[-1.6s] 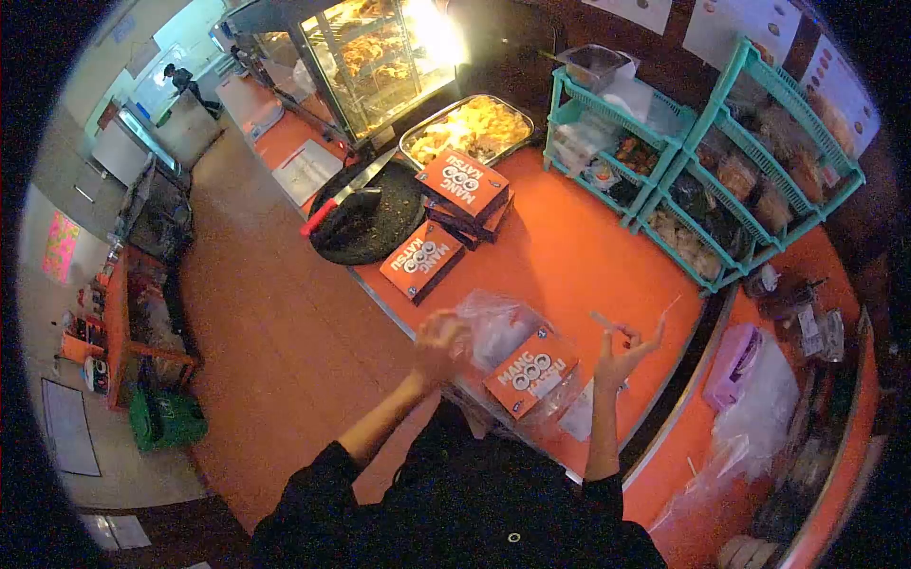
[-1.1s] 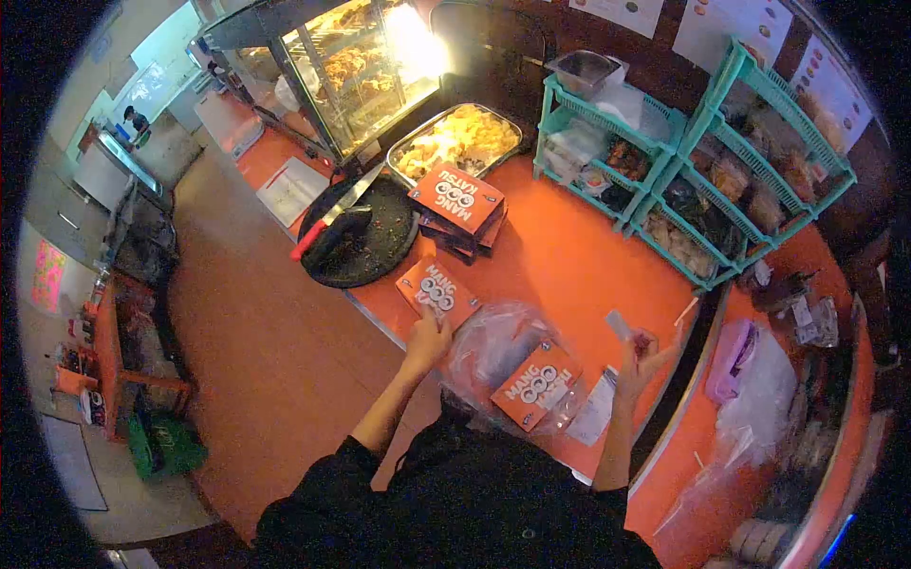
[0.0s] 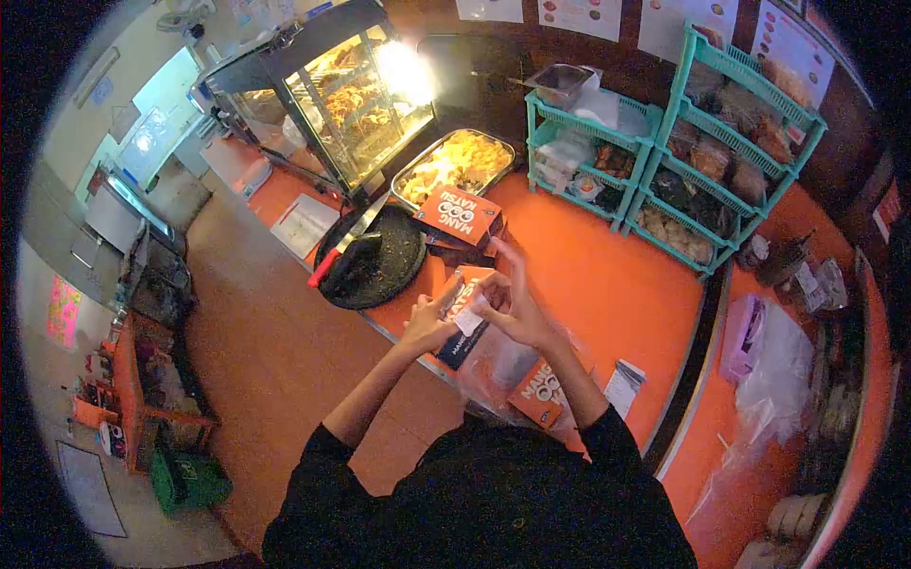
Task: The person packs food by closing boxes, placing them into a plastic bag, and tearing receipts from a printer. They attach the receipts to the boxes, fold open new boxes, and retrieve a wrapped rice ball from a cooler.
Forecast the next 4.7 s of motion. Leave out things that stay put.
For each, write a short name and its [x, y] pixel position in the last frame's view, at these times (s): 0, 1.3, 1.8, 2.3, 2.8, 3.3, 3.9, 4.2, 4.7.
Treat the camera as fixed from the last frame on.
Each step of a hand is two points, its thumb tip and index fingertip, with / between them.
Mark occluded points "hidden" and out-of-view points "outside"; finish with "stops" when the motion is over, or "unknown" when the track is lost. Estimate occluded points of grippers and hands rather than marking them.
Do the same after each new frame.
orange Mang Katsu box: [465, 313] [536, 308] [523, 345] [504, 354] [512, 353] stops
orange Mang Katsu box: [458, 216] [458, 216] [458, 216] [458, 216] [458, 216] [460, 214] [473, 213] [470, 214] [509, 254]
clear plastic bag: [512, 373] [512, 373] [525, 378] [521, 375] [527, 343] [523, 358] stops
small white sticker label: [468, 320] [547, 330] [543, 358] hidden hidden hidden hidden hidden hidden
small white sticker label: hidden [588, 227] [571, 264] [540, 261] [529, 271] [608, 238] [603, 238] [576, 256] [526, 240]
left hand: [467, 324]/[455, 280] [533, 363]/[540, 283] [483, 362]/[479, 333] [470, 372]/[476, 324] [510, 315]/[514, 274] [476, 216]/[457, 212] [487, 238]/[486, 199] [486, 235]/[479, 201] [517, 257]/[516, 206]
right hand: [476, 306]/[501, 241] [562, 278]/[600, 238] [546, 314]/[575, 275] [520, 333]/[540, 279] [523, 337]/[538, 286] [567, 291]/[601, 256] [573, 288]/[602, 255] [567, 274]/[574, 252] [529, 230]/[536, 220]

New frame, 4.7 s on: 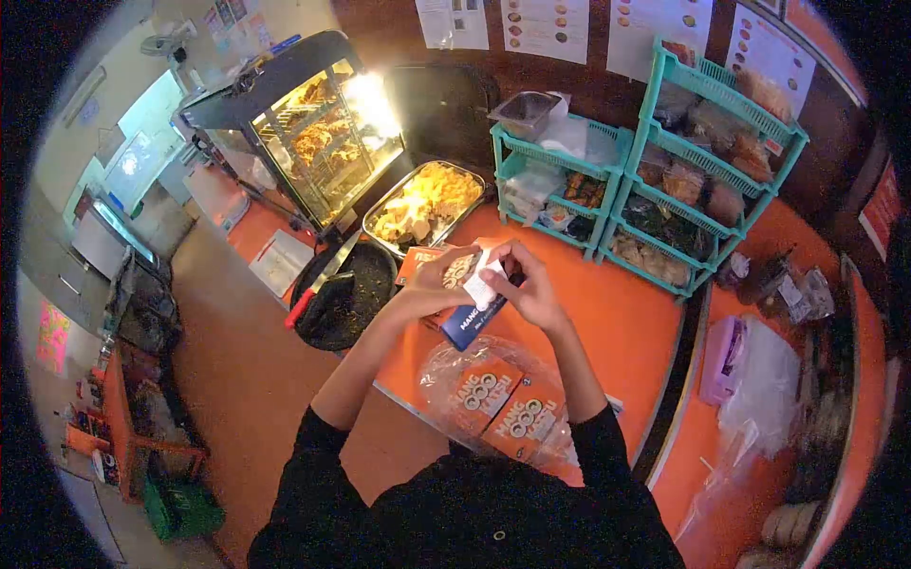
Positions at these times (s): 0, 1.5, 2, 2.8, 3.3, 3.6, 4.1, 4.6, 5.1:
orange Mang Katsu box: [470, 296] [529, 398] [537, 418] [529, 412] stops
small white sticker label: [483, 286] [546, 420] hidden hidden hidden hidden hidden [548, 431] hidden
small white sticker label: hidden hidden hidden hidden hidden outside outside outside [610, 562]
left hand: [476, 302]/[475, 247] [538, 444]/[536, 397] [533, 475]/[554, 428] outside outside outside outside outside [476, 292]/[464, 258]
right hand: [486, 276]/[493, 265] [647, 464]/[663, 454] outside outside outside outside outside outside [524, 524]/[585, 560]

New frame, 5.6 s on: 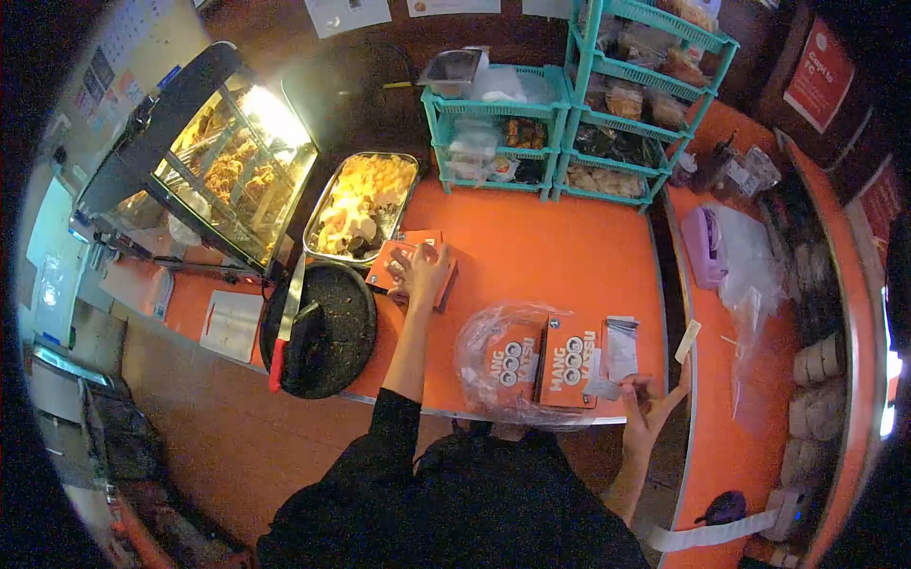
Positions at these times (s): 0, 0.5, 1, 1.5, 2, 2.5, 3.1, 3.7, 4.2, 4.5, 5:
orange Mang Katsu box: [407, 262] [416, 256] [446, 251] [540, 279] [568, 270] [550, 345] [522, 351] [521, 358] stops
orange Mang Katsu box: [438, 284] [438, 284] [438, 284] [438, 284] [438, 284] [438, 284] [438, 284] [420, 266] [486, 287] [530, 322] [556, 309]
small white sticker label: [688, 340] [663, 262] [554, 181] [550, 150] [621, 161] [602, 202] [555, 254] [595, 255] [523, 287] [532, 290] [556, 288]
small white sticker label: [604, 387] [611, 327] [545, 277] [546, 255] [576, 264] [564, 341] hidden hidden hidden hidden hidden
left hand: [446, 250]/[431, 251] [437, 277]/[422, 237] [456, 269]/[419, 230] [547, 298]/[506, 241] [566, 318]/[536, 238] [550, 370]/[521, 323] [533, 391]/[506, 352] [444, 281]/[410, 259] [483, 305]/[451, 279] [531, 323]/[501, 298] [557, 334]/[524, 291]
right hand: [627, 384]/[679, 355] [627, 318]/[668, 277] [546, 264]/[569, 202] [539, 243]/[573, 174] [561, 265]/[615, 180] [584, 259]/[607, 218] [560, 300]/[568, 264] [593, 300]/[603, 267] [534, 280]/[533, 263] [532, 290]/[535, 262] [544, 299]/[579, 224]

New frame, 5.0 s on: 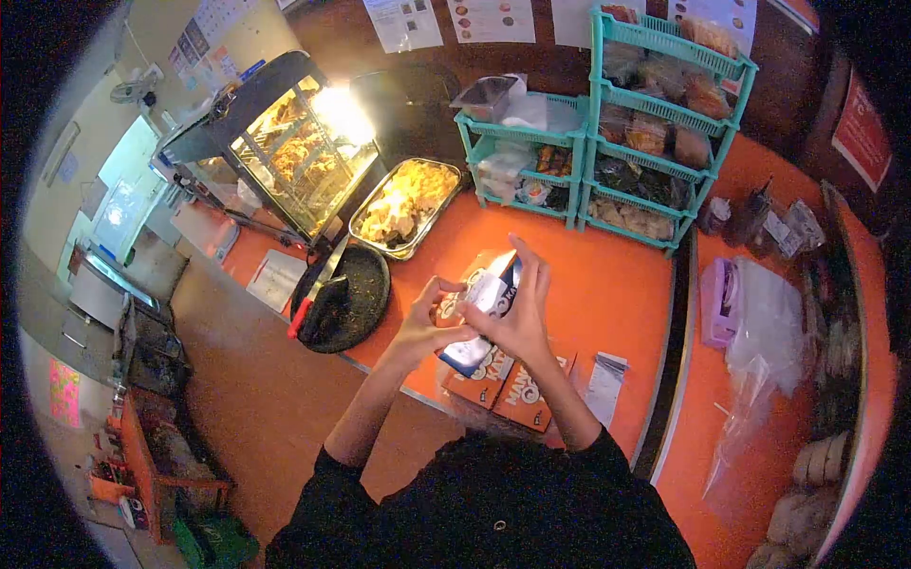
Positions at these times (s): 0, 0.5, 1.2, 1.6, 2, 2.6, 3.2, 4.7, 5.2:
orange Mang Katsu box: [484, 310] [536, 363] [543, 374] [537, 382] [537, 382] [537, 382] [537, 382] [537, 382] [546, 396]
clear plastic bag: [495, 394] [495, 394] [495, 394] [507, 373] [506, 384] [506, 386] [506, 378] [491, 366] [490, 372]
small white sticker label: [487, 292] [551, 377] [561, 387] [562, 384] [562, 384] [562, 384] [562, 384] [562, 384] [583, 408]
left hand: [478, 332]/[464, 290] [545, 402]/[521, 361] [550, 414]/[528, 365] [454, 349]/[465, 333] [434, 372]/[447, 369] [451, 398]/[455, 380] [443, 368]/[439, 365] [388, 246]/[414, 250] [455, 181]/[511, 253]
right hand: [474, 298]/[518, 239] [553, 333]/[557, 325] [573, 341]/[573, 338] [575, 402]/[574, 402] [565, 431]/[577, 419] [537, 441]/[565, 423] [580, 401]/[583, 391] [639, 359]/[632, 341] [721, 461]/[709, 417]

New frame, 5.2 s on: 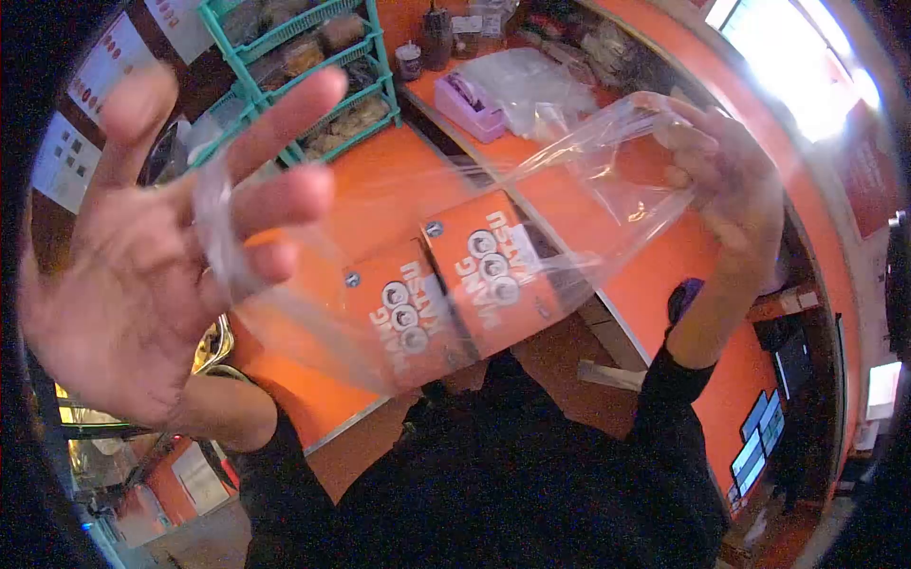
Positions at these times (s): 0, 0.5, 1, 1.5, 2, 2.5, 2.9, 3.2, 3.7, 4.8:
orange Mang Katsu box: [400, 316] [655, 255] [660, 175] hidden hidden hidden hidden hidden hidden hidden
orange Mang Katsu box: [487, 270] [637, 234] [717, 216] stops
clear plastic bag: [453, 263] [703, 237] [721, 211] stops
left hand: [138, 101]/[290, 127] [737, 62]/[755, 114] [504, 154]/[518, 168] [404, 442]/[411, 438] [324, 551]/[330, 540] [272, 532]/[276, 527] [271, 506]/[271, 500] [258, 489]/[255, 486] stops
right hand: [718, 115]/[661, 98] [796, 142]/[784, 134] [676, 176]/[673, 156] [368, 404]/[364, 401] [223, 511]/[235, 507] [259, 513]/[261, 508] [236, 478]/[237, 473] [229, 484]/[223, 478] [232, 488]/[230, 485] [238, 487]/[233, 482]

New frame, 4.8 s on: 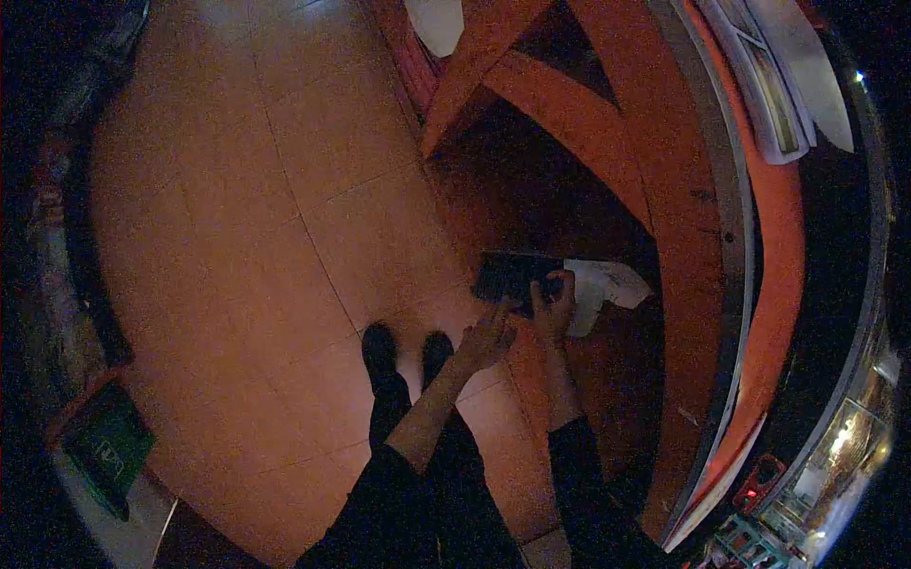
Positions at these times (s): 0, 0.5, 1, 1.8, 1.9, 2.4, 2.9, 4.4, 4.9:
stack of open empty boxes: [555, 287] [552, 299] [566, 332] outside outside outside outside outside outside
open white-lined takeaway box: hidden hidden hidden hidden hidden hidden [704, 558] outside outside
left hand: [513, 332]/[507, 302] [505, 333]/[515, 301] [518, 352]/[529, 313] outside outside unknown
right hand: [533, 280]/[550, 274] [523, 297]/[547, 284] [565, 334]/[603, 327] outside outside outside [711, 557]/[709, 557] [710, 565]/[707, 563] outside

